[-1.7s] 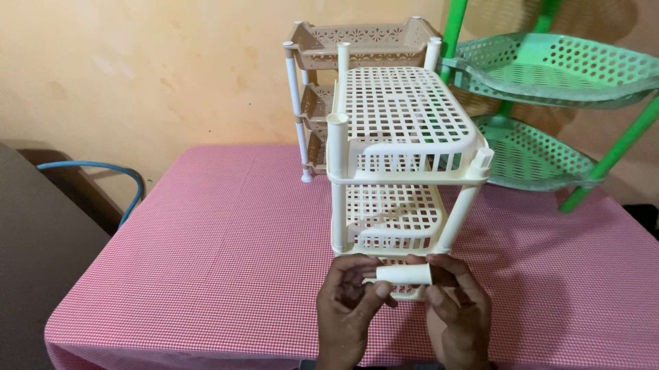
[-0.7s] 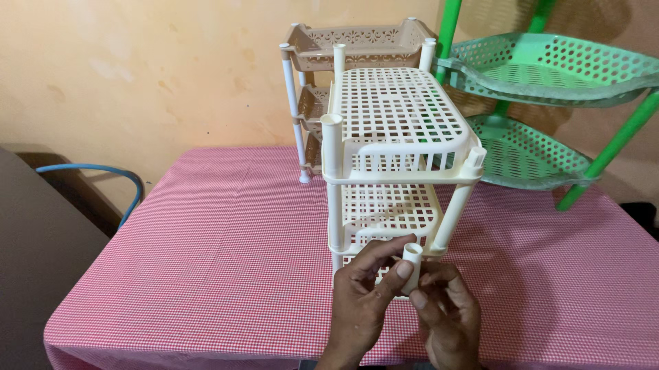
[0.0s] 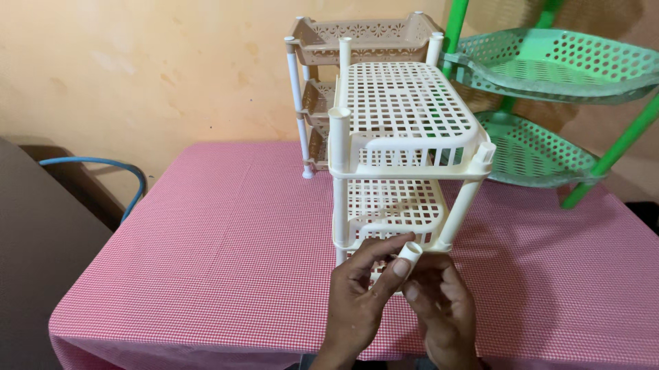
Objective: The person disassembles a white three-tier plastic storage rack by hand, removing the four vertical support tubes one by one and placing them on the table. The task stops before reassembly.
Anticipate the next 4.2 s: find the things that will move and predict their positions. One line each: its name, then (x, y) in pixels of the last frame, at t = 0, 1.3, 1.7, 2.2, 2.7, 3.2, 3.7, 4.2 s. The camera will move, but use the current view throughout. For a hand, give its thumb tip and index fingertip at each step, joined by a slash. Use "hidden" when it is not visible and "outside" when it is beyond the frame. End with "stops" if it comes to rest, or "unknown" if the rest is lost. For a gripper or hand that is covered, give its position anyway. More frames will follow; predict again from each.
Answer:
short white plastic tube: (408, 262) (84, 315) (55, 323) (72, 327) (69, 318) stops
left hand: (406, 262)/(411, 240) (108, 327)/(102, 304) (79, 333)/(69, 315) (94, 333)/(84, 324) (92, 327)/(59, 321) (24, 321)/outside (199, 272)/(135, 229) (310, 212)/(282, 157)
right hand: (411, 288)/(412, 263) (111, 337)/(114, 298) (80, 340)/(80, 309) (97, 337)/(90, 314) (99, 337)/(89, 296) (32, 311)/(16, 243) (207, 269)/(193, 201) (324, 229)/(338, 161)

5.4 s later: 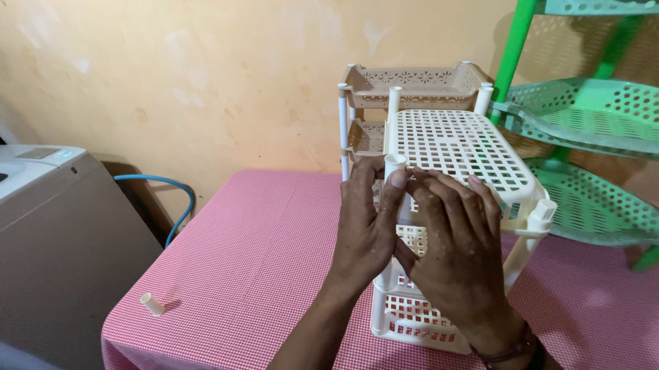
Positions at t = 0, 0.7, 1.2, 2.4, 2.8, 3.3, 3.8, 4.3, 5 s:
short white plastic tube: (394, 173) (394, 174) (392, 172) (435, 268) (458, 298) (451, 296) (454, 296) (456, 303) (454, 291)
left hand: (401, 174)/(402, 166) (402, 172)/(402, 164) (405, 169)/(396, 164) (451, 278)/(432, 240) (453, 314)/(453, 262) (450, 317)/(445, 262) (448, 316)/(453, 277) (441, 317)/(458, 282) (452, 319)/(449, 265)
right hand: (383, 234)/(414, 180) (391, 233)/(415, 183) (387, 234)/(419, 185) (433, 318)/(458, 268) (454, 328)/(471, 289) (457, 330)/(465, 294) (452, 325)/(456, 291) (459, 332)/(461, 292) (455, 331)/(465, 297)

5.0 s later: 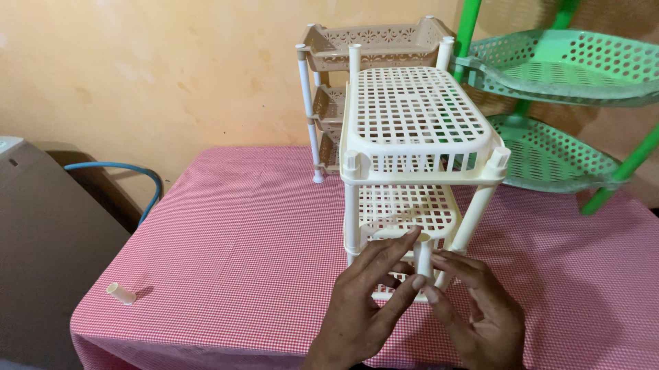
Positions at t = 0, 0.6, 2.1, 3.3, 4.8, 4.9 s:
left hand: (423, 285)/(418, 232) (425, 282)/(420, 235) (425, 278)/(424, 255) (429, 297)/(422, 246) (422, 274)/(421, 247) (422, 275)/(422, 250)
right hand: (427, 296)/(436, 262) (432, 288)/(439, 258) (426, 287)/(442, 251) (438, 283)/(450, 247) (443, 281)/(442, 251) (446, 283)/(443, 253)

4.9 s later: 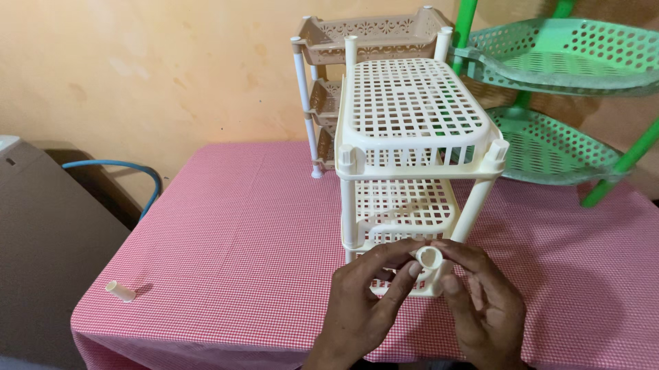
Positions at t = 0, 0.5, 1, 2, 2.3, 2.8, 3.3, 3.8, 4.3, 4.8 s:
short white plastic tube: (428, 258) (425, 254) (426, 257) (422, 257) (422, 260) (429, 260) (418, 261) (388, 265) (267, 291) (124, 320)
left hand: (419, 270)/(419, 244) (419, 284)/(420, 248) (418, 288)/(416, 239) (417, 287)/(414, 234) (416, 286)/(415, 237) (414, 281)/(413, 246) (408, 283)/(407, 242) (379, 289)/(375, 242) (257, 326)/(244, 274) (125, 346)/(117, 316)
right hand: (444, 277)/(440, 246) (431, 289)/(441, 262) (426, 292)/(442, 238) (426, 292)/(436, 242) (427, 289)/(427, 253) (433, 282)/(434, 255) (424, 287)/(429, 244) (398, 291)/(400, 246) (286, 314)/(281, 266) (144, 342)/(133, 296)

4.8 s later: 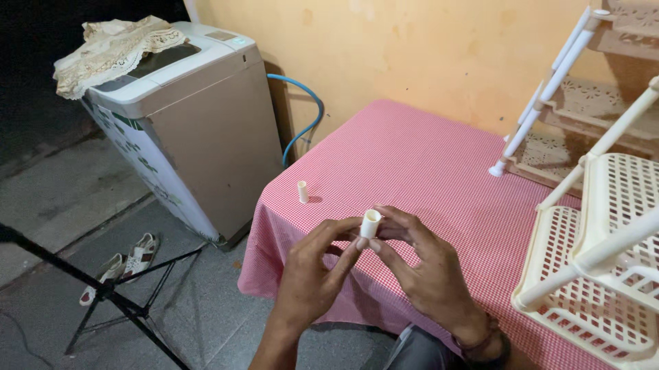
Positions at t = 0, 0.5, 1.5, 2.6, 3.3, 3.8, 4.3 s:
short white plastic tube: (370, 224) (321, 195) (316, 206) (322, 202) stops
white three-tier plastic rack: (602, 252) (602, 252) (602, 252) (602, 252) (602, 252) (602, 252) outside
left hand: (364, 245)/(363, 218) (318, 212)/(315, 197) (317, 220)/(310, 208) (323, 200)/(312, 174) (545, 228)/(560, 188) outside outside
right hand: (371, 248)/(376, 208) (324, 211)/(325, 182) (319, 215)/(317, 198) (337, 201)/(346, 156) (555, 246)/(629, 193) outside outside

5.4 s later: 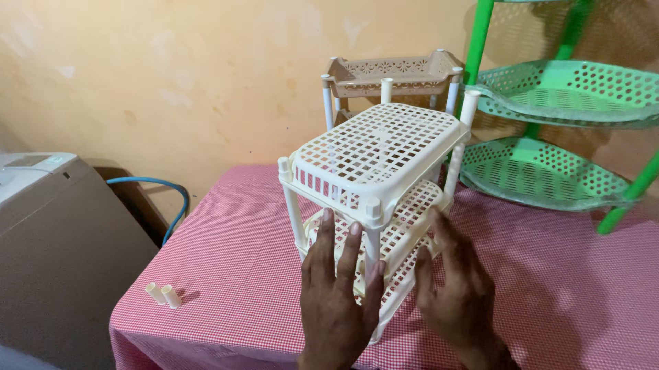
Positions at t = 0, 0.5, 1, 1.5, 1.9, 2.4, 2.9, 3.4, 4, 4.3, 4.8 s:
white three-tier plastic rack: (376, 206) (366, 204) (392, 196) (399, 200) (394, 201) (386, 195) (372, 194) (403, 209) stops
left hand: (384, 270)/(353, 228) (400, 278)/(374, 243) (368, 256)/(330, 219) (350, 236)/(327, 205) (444, 255)/(420, 208) (472, 227)/(498, 188) (442, 243)/(450, 201) (399, 255)/(386, 226) (363, 243)/(344, 213) (392, 249)/(362, 214) (481, 221)/(478, 167)
right hand: (422, 251)/(439, 213) (441, 181)/(470, 145) (473, 202)/(508, 164) (467, 240)/(509, 204) (512, 216)/(535, 179) (467, 175)/(484, 144) (440, 194)/(473, 139) (477, 223)/(512, 190) (458, 248)/(486, 215) (470, 247)/(507, 211) (485, 204)/(527, 149)

